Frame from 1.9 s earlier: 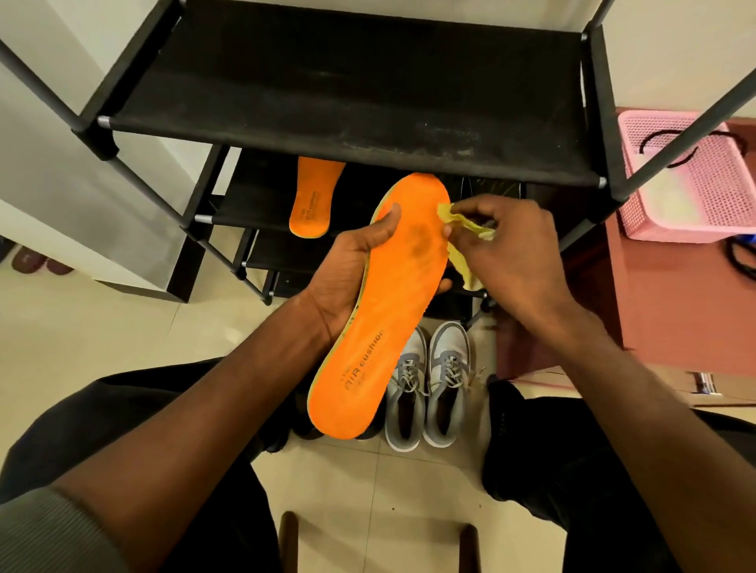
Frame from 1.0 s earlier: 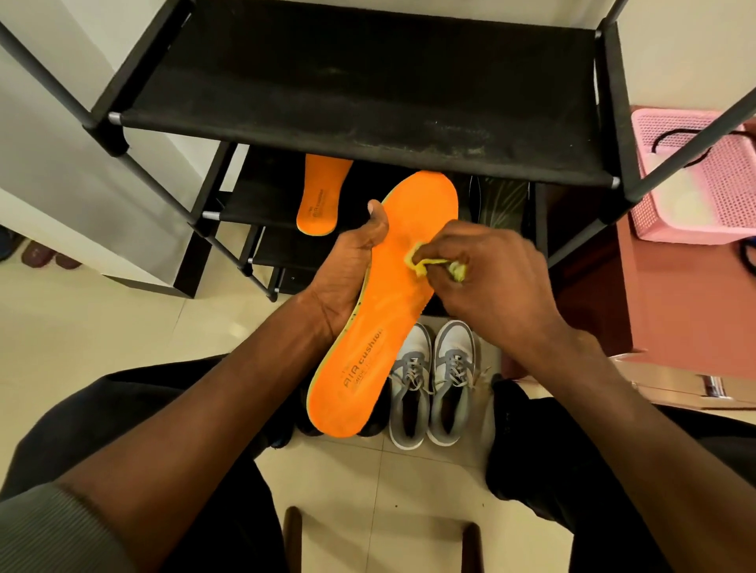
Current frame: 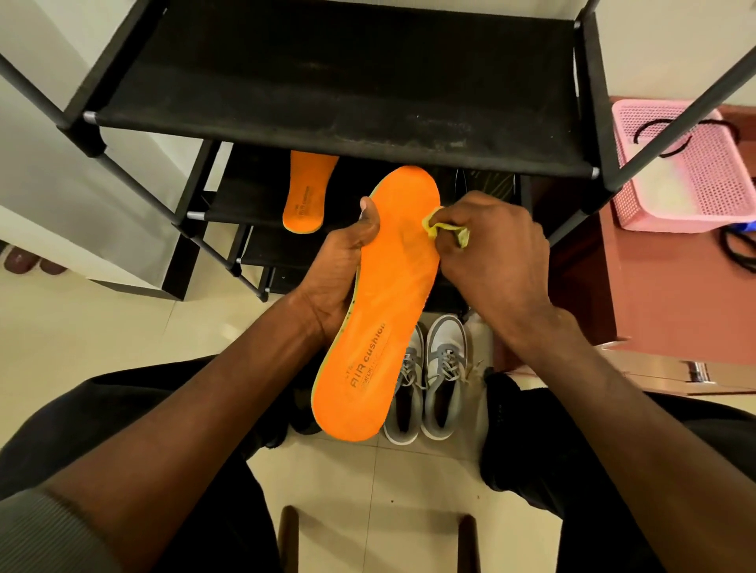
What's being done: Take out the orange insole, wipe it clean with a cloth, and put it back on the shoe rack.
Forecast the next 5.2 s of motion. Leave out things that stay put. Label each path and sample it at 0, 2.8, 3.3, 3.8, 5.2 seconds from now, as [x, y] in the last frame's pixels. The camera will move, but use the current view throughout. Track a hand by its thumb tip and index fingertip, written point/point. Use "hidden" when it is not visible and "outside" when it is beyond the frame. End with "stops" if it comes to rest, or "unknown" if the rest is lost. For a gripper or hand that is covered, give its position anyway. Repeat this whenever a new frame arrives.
orange insole: [383, 302] [372, 306] [376, 305] [380, 308] [362, 282]
yellow cloth: [445, 229] [435, 232] [424, 243] [433, 239] [441, 232]
left hand: [374, 201]/[408, 224] [401, 227]/[423, 246] [416, 266]/[415, 248] [419, 280]/[418, 250] [419, 252]/[418, 239]
right hand: [442, 227]/[430, 210] [439, 218]/[425, 211] [437, 220]/[435, 206] [432, 230]/[440, 217] [430, 229]/[438, 228]

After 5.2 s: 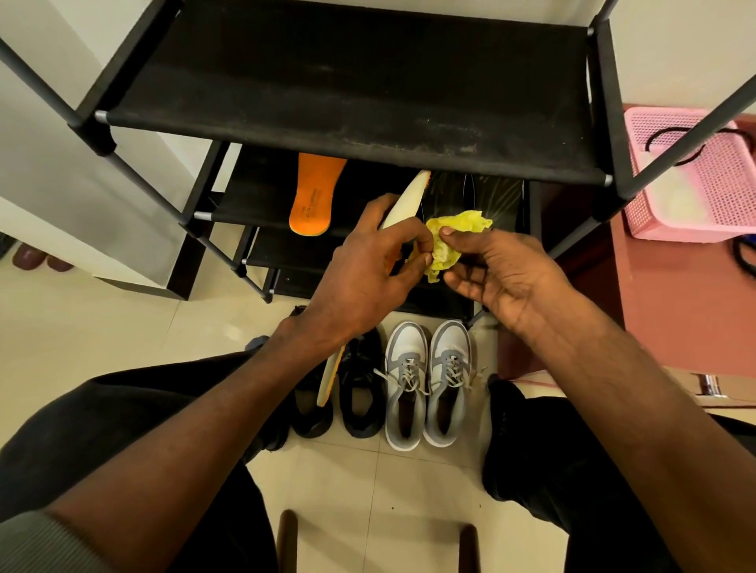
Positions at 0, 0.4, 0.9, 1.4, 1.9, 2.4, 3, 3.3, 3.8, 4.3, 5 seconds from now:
orange insole: [369, 287] [371, 290] [371, 290] [369, 290] [374, 293] [377, 301] [377, 311] stops
yellow cloth: [450, 237] [449, 231] [460, 234] [443, 235] [445, 237] [438, 239] [442, 228] [442, 230] [441, 227] [443, 223] [426, 245]
left hand: [427, 257]/[426, 245] [445, 257]/[433, 239] [439, 267]/[430, 252] [425, 246]/[420, 231] [433, 235]/[423, 229] [419, 236]/[417, 235] [419, 238]/[415, 245] [424, 235]/[420, 244] [421, 238]/[413, 252] [419, 233]/[413, 247] [426, 242]/[424, 250]
right hand: [439, 235]/[446, 233] [439, 235]/[446, 235] [456, 226]/[458, 222] [448, 216]/[441, 224] [453, 211]/[446, 222] [434, 225]/[429, 230] [429, 238]/[435, 226] [425, 242]/[430, 232] [431, 239]/[436, 229] [437, 234]/[438, 223] [435, 226]/[418, 240]

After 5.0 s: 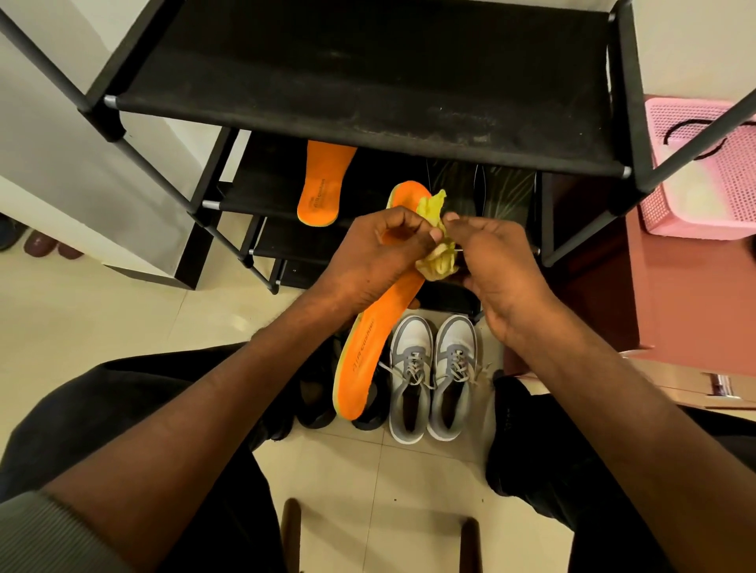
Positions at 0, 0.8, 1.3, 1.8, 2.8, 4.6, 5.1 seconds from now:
orange insole: [384, 304] [366, 299] [369, 304] [363, 306] [371, 299] hidden hidden
yellow cloth: [436, 236] [430, 239] [426, 227] [429, 249] [417, 249] [390, 236] [368, 262]
left hand: [436, 233]/[433, 241] [422, 235]/[419, 243] [423, 236]/[423, 246] [423, 253]/[408, 261] [408, 203]/[414, 227] unknown
right hand: [446, 217]/[428, 232] [419, 253]/[421, 236] [431, 239]/[434, 229] [429, 238]/[432, 243] [419, 251]/[446, 234] [395, 259]/[386, 241] [372, 279]/[366, 259]

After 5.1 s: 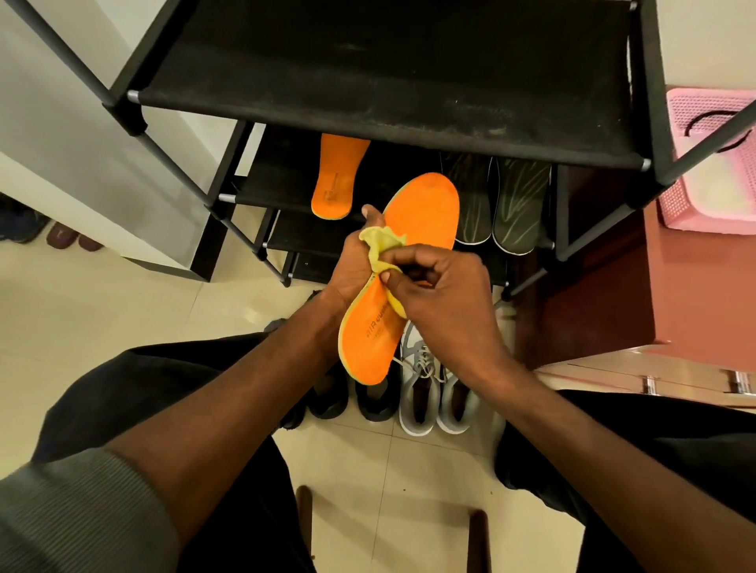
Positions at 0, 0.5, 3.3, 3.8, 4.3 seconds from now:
orange insole: hidden [411, 317] hidden hidden [427, 250]
yellow cloth: [383, 255] [457, 195] [420, 214] [390, 248] [438, 205]
right hand: [386, 272]/[381, 252] [461, 214]/[456, 194] [432, 236]/[423, 217] [399, 269]/[392, 249] [441, 228]/[441, 208]

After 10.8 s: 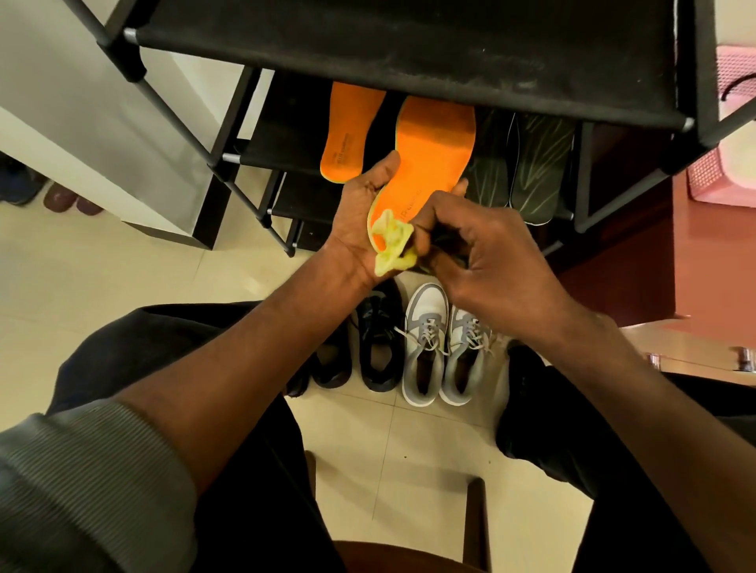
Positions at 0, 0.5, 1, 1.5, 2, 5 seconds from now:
orange insole: [419, 183] [430, 185] [444, 187] [449, 188] [421, 186] [412, 226]
yellow cloth: [393, 242] [403, 224] [419, 207] [419, 203] [399, 236] [400, 221]
left hand: [381, 230]/[388, 246] [414, 167]/[457, 180] [423, 175]/[464, 185] [425, 175]/[466, 193] [403, 181]/[447, 191] [386, 165]/[430, 185]
right hand: [429, 256]/[422, 252] [439, 242]/[425, 239] [467, 233]/[448, 226] [475, 232]/[452, 229] [452, 257]/[438, 259] [419, 252]/[411, 244]

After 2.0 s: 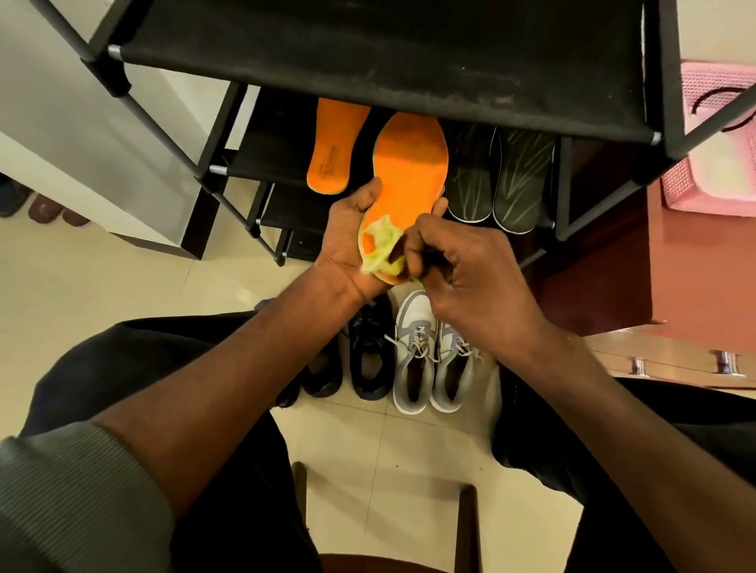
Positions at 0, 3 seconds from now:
orange insole: [404, 197] [396, 236]
left hand: [386, 192]/[430, 202] [369, 177]/[413, 196]
right hand: [435, 267]/[421, 270] [403, 262]/[395, 255]

